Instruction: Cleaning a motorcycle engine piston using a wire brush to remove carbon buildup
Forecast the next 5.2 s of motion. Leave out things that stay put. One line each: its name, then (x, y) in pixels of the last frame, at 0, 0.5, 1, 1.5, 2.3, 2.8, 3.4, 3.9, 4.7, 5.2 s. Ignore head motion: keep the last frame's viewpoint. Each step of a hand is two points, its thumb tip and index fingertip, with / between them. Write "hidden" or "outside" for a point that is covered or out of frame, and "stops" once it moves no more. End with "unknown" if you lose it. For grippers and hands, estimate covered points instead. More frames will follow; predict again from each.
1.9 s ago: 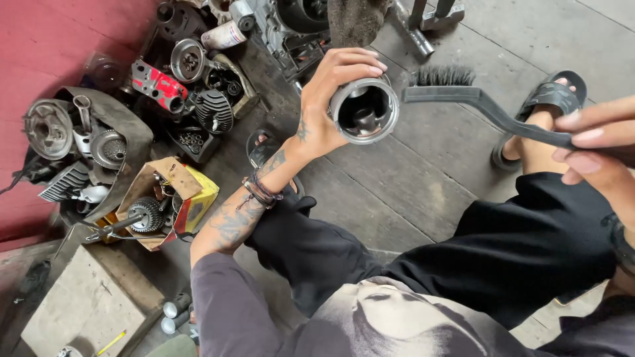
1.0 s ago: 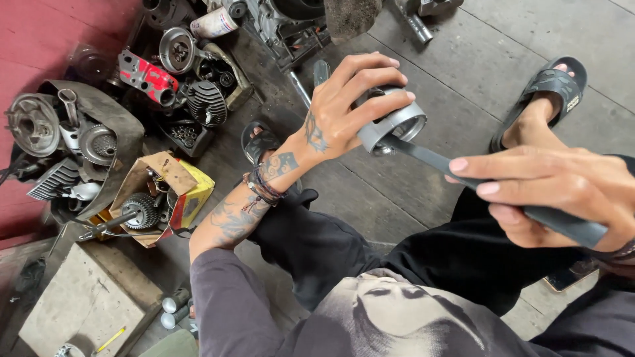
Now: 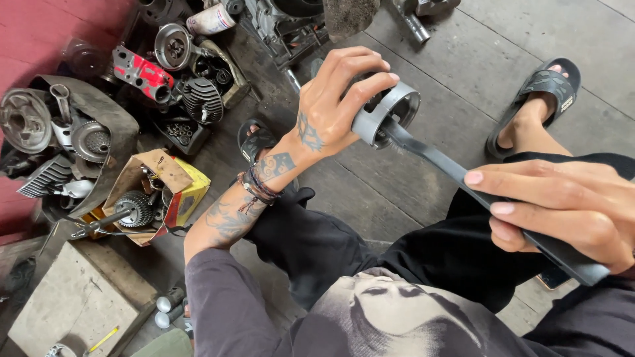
silver metal piston: (382, 111) (392, 117) (395, 108) (398, 128) (396, 154) (389, 129) (396, 137) (392, 166) (407, 155) (393, 132)
dark-handled wire brush: (476, 189) (491, 152) (496, 163) (515, 164) (502, 199) (512, 176) (487, 204) (464, 218) (499, 176) (473, 168)
left hand: (397, 96)/(393, 74) (406, 105)/(414, 78) (417, 113)/(409, 71) (396, 153)/(419, 103) (397, 184)/(420, 139) (393, 160)/(410, 108) (406, 162)/(420, 109) (392, 199)/(416, 158) (429, 141)/(433, 124) (411, 122)/(413, 103)
right hand: (488, 218)/(503, 203) (498, 160)/(488, 153) (506, 169)/(505, 163) (528, 179)/(498, 153) (540, 227)/(505, 198) (530, 204)/(507, 158) (505, 237)/(513, 222) (499, 246)/(463, 229) (494, 179)/(483, 167) (470, 163)/(477, 161)

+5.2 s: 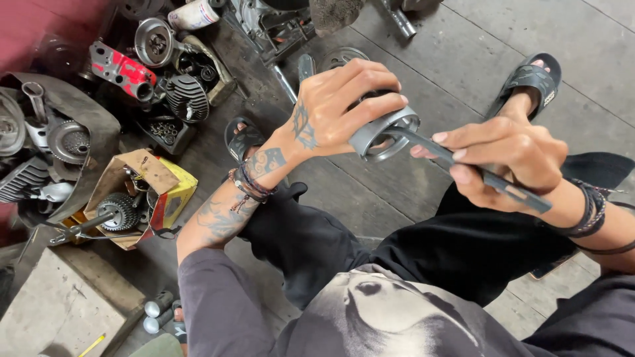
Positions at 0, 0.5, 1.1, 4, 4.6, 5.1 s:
silver metal piston: (382, 129) (383, 117) (369, 104) (365, 90) (369, 99) (370, 117)
dark-handled wire brush: (461, 164) (496, 130) (502, 124) (427, 111) (462, 130) (482, 174)
left hand: (400, 119)/(401, 99) (393, 91)/(397, 82) (392, 108)/(379, 64) (394, 118)/(376, 55) (394, 110)/(380, 63) (398, 117)/(383, 73)
right hand: (458, 158)/(465, 156) (523, 106)/(535, 128) (612, 120)/(575, 116) unknown

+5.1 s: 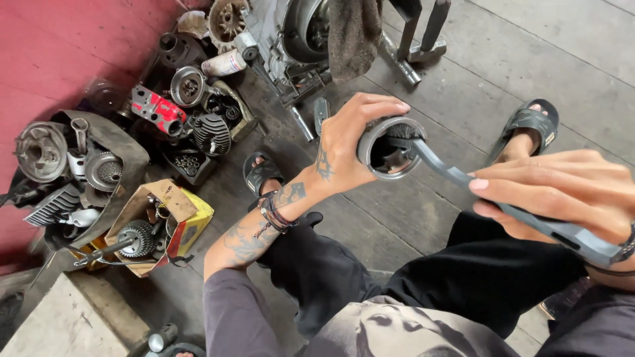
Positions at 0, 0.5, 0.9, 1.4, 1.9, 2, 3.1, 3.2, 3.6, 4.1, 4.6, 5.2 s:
silver metal piston: (390, 147) (392, 139) (394, 144) (395, 145) (401, 139) (392, 129) (390, 138) (392, 139) (369, 130) (388, 146) (393, 146) (399, 165)
dark-handled wire brush: (491, 195) (539, 226) (508, 182) (499, 195) (466, 180) (476, 167) (501, 187) (506, 148) (548, 78) (507, 178) (499, 194) (503, 196)
left hand: (414, 147)/(401, 111) (406, 129)/(403, 104) (412, 137)/(409, 110) (407, 147)/(408, 111) (413, 136)/(413, 105) (403, 122)/(402, 95) (395, 111)/(401, 106) (389, 112)/(401, 105) (396, 158)/(364, 95) (390, 155)/(390, 119) (409, 176)/(402, 111) (405, 199)/(422, 136)
right hand: (476, 209)/(471, 178) (622, 322)/(547, 237) (507, 165)/(492, 169) (478, 182)/(490, 184) (446, 155)/(444, 161) (461, 153)/(457, 157) (498, 168)/(512, 202) (517, 117)/(510, 154) outside/(606, 77) (526, 183)/(491, 166) (484, 209)/(469, 176) (519, 222)/(484, 196)

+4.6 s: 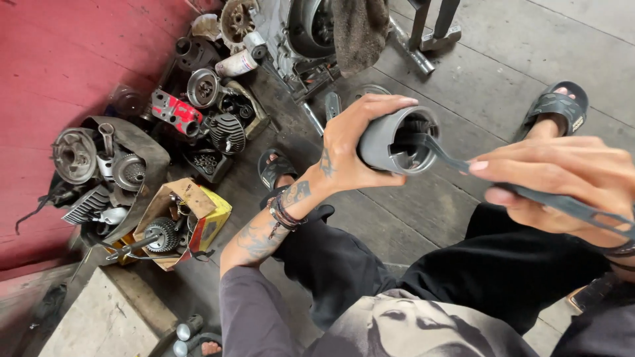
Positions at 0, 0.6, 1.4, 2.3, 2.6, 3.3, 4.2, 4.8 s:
silver metal piston: (398, 140) (404, 158) (403, 176) (402, 166) (399, 166) (397, 171) (402, 167) (406, 175)
dark-handled wire brush: (506, 185) (510, 187) (481, 206) (514, 139) (505, 199) (506, 218) (510, 185) (506, 226)
left hand: (416, 170)/(405, 104) (411, 193)/(427, 128) (408, 216)/(442, 162) (411, 189)/(418, 135) (418, 183)/(408, 131) (411, 182)/(409, 136) (410, 148)/(422, 149) (408, 158)/(423, 160)
right hand: (491, 201)/(474, 168) (528, 215)/(490, 188) (441, 209)/(435, 193) (509, 118)/(486, 141) (514, 210)/(498, 193) (507, 227)/(494, 208) (500, 162)/(516, 185) (461, 225)/(480, 205)

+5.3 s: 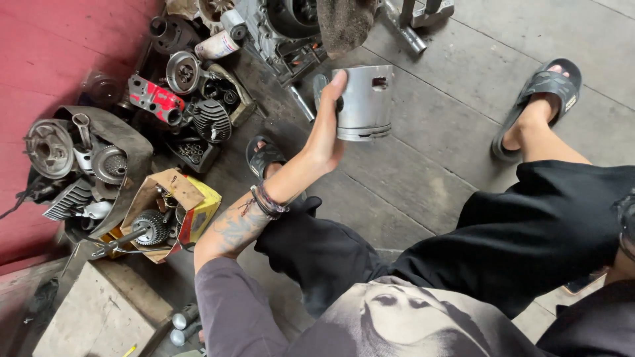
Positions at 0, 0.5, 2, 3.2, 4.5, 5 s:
silver metal piston: (362, 102) (361, 88) (346, 139) (417, 150) (399, 146) (402, 146)
dark-handled wire brush: (566, 159) (623, 107) (413, 135) (543, 105) (509, 127) (549, 93)
left hand: (346, 67)/(365, 76) (333, 79)/(378, 97) (298, 126)/(347, 78) (375, 136)/(407, 72) (351, 124)/(419, 74) (342, 133)/(382, 70)

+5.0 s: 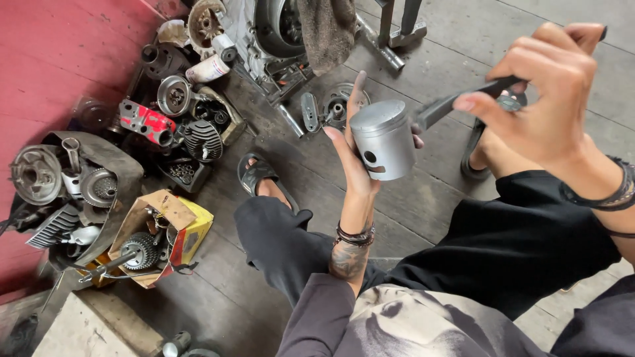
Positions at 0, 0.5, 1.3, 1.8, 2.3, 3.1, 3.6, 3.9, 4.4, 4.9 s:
silver metal piston: (383, 140) (386, 147) (391, 127) (383, 146) (389, 131) (380, 123) (373, 130) (376, 136) (371, 133) (374, 131)
dark-handled wire brush: (506, 82) (471, 96) (516, 69) (477, 90) (458, 115) (461, 117) (462, 109) (467, 101) (458, 121) (465, 129)
left hand: (327, 129)/(360, 73) (332, 133)/(369, 77) (352, 134)/(357, 75) (327, 142)/(348, 84) (342, 136)/(349, 86) (338, 140)/(330, 87) (338, 130)/(359, 77) (338, 130)/(370, 82) (330, 126)/(365, 82) (351, 142)/(339, 85)
right hand: (456, 111)/(493, 94) (438, 120)/(469, 111) (479, 80)/(509, 81) (445, 106)/(470, 99) (416, 149)/(452, 123) (409, 152)/(445, 125) (413, 144)/(449, 118) (423, 134)/(461, 111) (415, 157)/(454, 131) (407, 164)/(454, 139)

